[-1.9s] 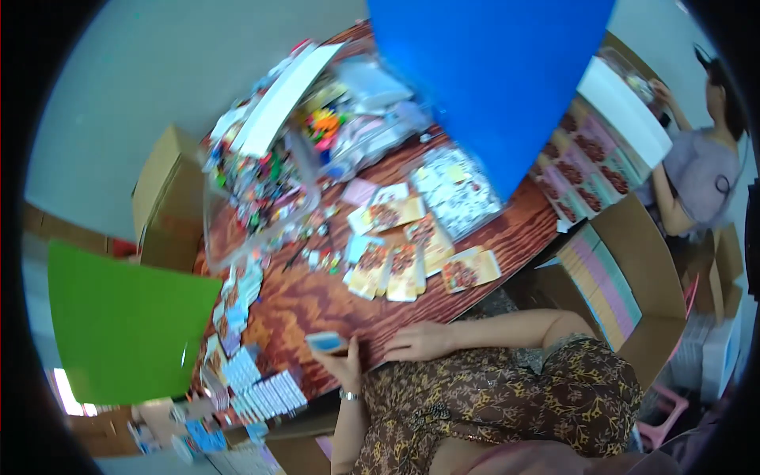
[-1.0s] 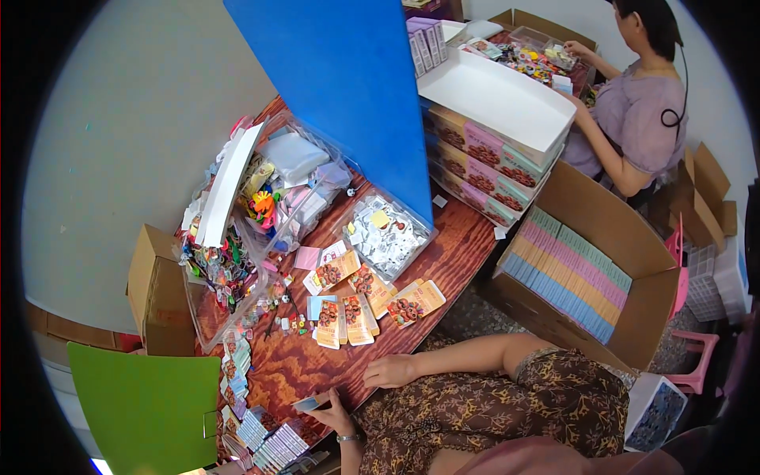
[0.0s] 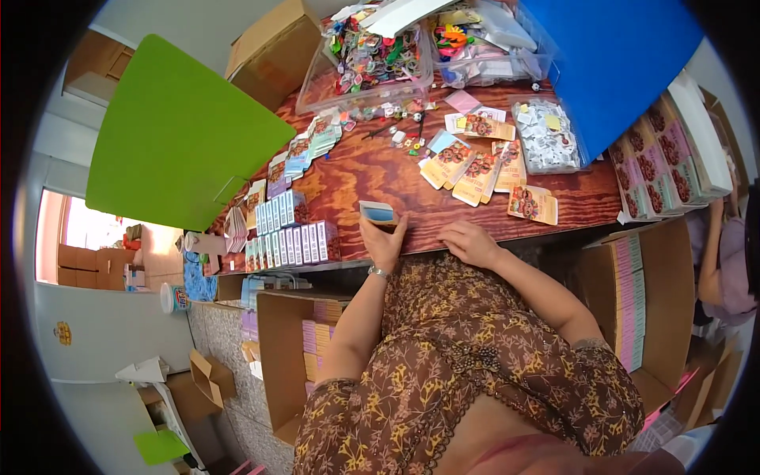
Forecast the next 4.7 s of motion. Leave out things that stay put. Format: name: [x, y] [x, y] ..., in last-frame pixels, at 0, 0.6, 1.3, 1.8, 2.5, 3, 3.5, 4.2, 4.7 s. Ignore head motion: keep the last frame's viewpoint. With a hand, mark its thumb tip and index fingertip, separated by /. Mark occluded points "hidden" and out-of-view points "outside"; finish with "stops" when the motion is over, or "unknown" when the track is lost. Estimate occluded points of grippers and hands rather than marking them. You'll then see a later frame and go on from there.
yellow printed carton: [379, 216] [395, 219] [413, 246] [409, 242] [415, 242] [411, 234] [408, 219] stops
bunch of colorful hair ties: hidden hidden [340, 52] [340, 52] [364, 64] [358, 44] [330, 43] [386, 137] [392, 130]
red plastic bag: hidden hidden hidden hidden hidden [376, 63] [340, 73] [405, 175] [411, 186]
left hand: [404, 218]/[367, 208] [418, 222]/[379, 210] [432, 242]/[396, 225] [429, 236]/[395, 221] [433, 237]/[398, 223] [430, 233]/[393, 215] [425, 225]/[388, 208] stops
right hand: [446, 245]/[442, 237] [413, 172]/[401, 156] [377, 102]/[348, 83] [390, 99]/[363, 95] [398, 82]/[377, 78] [379, 53]/[363, 41] [348, 49]/[326, 27] [395, 149]/[370, 134] [424, 184]/[411, 172]

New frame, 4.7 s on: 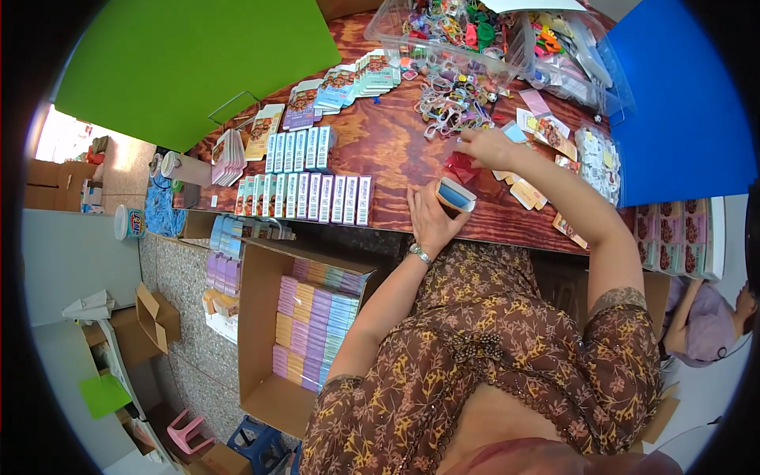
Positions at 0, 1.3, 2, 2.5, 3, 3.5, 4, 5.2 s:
yellow printed carton: [455, 197] [450, 199] [452, 203] [453, 203] [452, 200] [444, 197] [432, 206] [436, 202]
red plastic bag: [461, 166] [479, 6] [428, 24] stops
pale hair tie: hidden hidden [452, 123] [434, 140] [452, 161] [452, 161] [454, 163] [439, 213]
left hand: [468, 208]/[439, 179] [469, 209]/[438, 181] [467, 215]/[435, 184] [466, 212]/[438, 185] [466, 210]/[438, 183] [460, 211]/[429, 185] [454, 220]/[420, 196] [458, 217]/[422, 199]
right hand: [473, 168]/[463, 151] [490, 8]/[496, 9] [458, 126]/[455, 118] [434, 133]/[430, 129] [426, 134]/[424, 129] [442, 148]/[439, 136] [452, 179]/[434, 159] [446, 184]/[435, 180]

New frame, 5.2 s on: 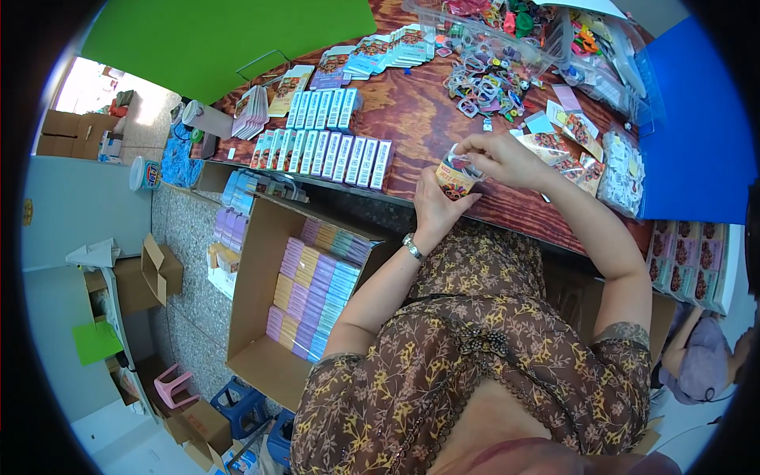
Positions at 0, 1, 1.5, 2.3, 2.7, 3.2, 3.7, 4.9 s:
yellow printed carton: [456, 177] [475, 180] [472, 177] [470, 176] [472, 176] [484, 176] [470, 172] [487, 160]
small yellow packet: hidden hidden [631, 170] [639, 165] [625, 173] [607, 186] [623, 168] hidden
left hand: [476, 196]/[442, 172] [489, 200]/[467, 169] [489, 198]/[466, 165] [487, 197]/[465, 165] [487, 197]/[465, 165] [494, 200]/[472, 166] [485, 195]/[463, 163] [490, 183]/[471, 145]
right hand: [469, 158]/[459, 153] [525, 195]/[526, 175] [633, 174]/[638, 168] [634, 164]/[639, 162] [624, 171]/[627, 166] [606, 188]/[614, 187] [617, 171]/[616, 174] [501, 177]/[490, 157]

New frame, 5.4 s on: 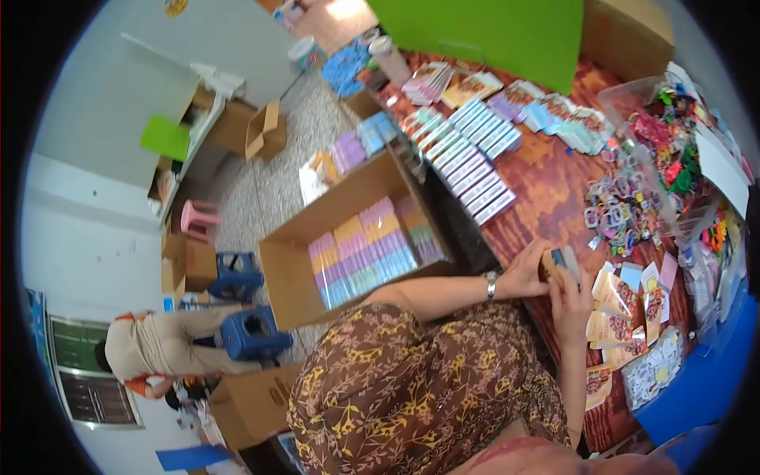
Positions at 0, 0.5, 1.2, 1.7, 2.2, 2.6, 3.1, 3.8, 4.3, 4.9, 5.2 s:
yellow printed carton: [558, 265] [537, 258] [533, 257] [523, 250] [527, 248] [528, 259] [542, 246] [545, 257] [543, 273] [553, 267] [562, 271]
left hand: [554, 281]/[554, 249] [541, 278]/[541, 241] [537, 272]/[539, 238] [534, 267]/[535, 237] [538, 264]/[538, 234] [534, 267]/[536, 244] [543, 268]/[544, 230] [542, 277]/[548, 235] [542, 288]/[550, 245] [550, 292]/[551, 241] [544, 286]/[549, 242]
right hand: [551, 284]/[559, 267] [533, 277]/[534, 262] [533, 275]/[537, 263] [529, 273]/[530, 254] [532, 272]/[536, 255] [530, 280]/[532, 264] [540, 270]/[549, 249] [539, 289]/[552, 266] [536, 294]/[555, 279] [549, 289]/[564, 283] [558, 293]/[574, 286]

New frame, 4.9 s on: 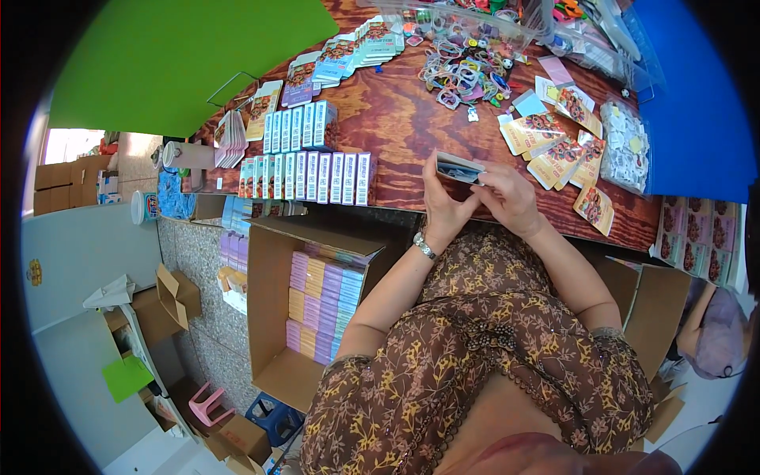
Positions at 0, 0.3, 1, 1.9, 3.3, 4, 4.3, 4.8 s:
yellow printed carton: [458, 171] [469, 166] [469, 175] [453, 180] [471, 175] [474, 177] [476, 171] [460, 168]
left hand: [478, 190]/[436, 153] [469, 192]/[433, 157] [461, 187]/[461, 173] [437, 187]/[438, 179] [465, 183]/[460, 173] [467, 189]/[469, 178] [471, 185]/[471, 173] [456, 171]/[450, 150]
right hand: [474, 192]/[480, 176] [486, 185]/[491, 167] [489, 188]/[485, 174] [478, 193]/[475, 184] [489, 181]/[484, 172] [492, 198]/[483, 186] [494, 194]/[481, 181] [467, 178]/[451, 148]

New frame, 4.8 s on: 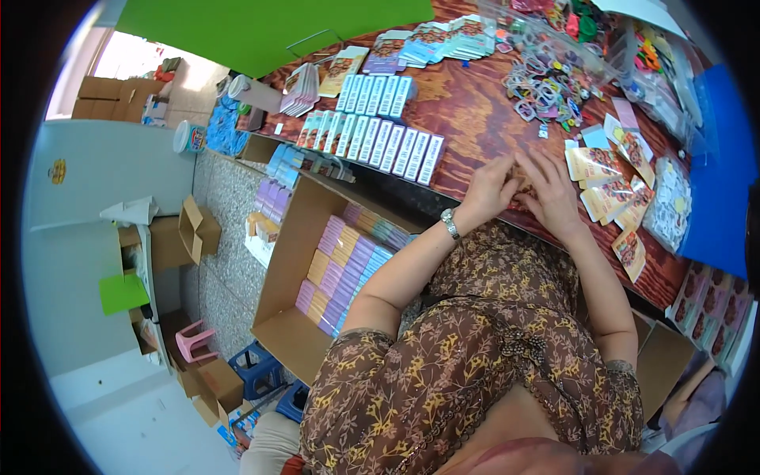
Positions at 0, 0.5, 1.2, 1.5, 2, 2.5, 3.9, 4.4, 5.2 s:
yellow printed carton: [520, 178] [547, 168] [547, 168] [547, 168] [547, 168] [529, 173] [397, 144] stops
row of purple cartons: [407, 152] [409, 152] [418, 156] [463, 141] [445, 106] [438, 104] stops
yellow printed carton: [595, 163] [595, 163] [595, 163] [595, 163] [595, 163] [595, 163] [531, 173] [522, 169] [521, 178]
left hand: [518, 179]/[518, 158] [383, 148]/[373, 133] [399, 156]/[384, 138] [444, 147]/[431, 126] [434, 109]/[423, 95] [509, 181]/[500, 159] [533, 212]/[529, 168] [545, 197]/[527, 160] [544, 204]/[512, 164]
right hand: [526, 188]/[521, 156] [474, 187]/[472, 150] [441, 189]/[449, 148] [485, 175]/[497, 138] [458, 136]/[476, 105] [532, 201]/[522, 139] [531, 202]/[537, 148] [533, 208]/[541, 158] [601, 158]/[615, 145]

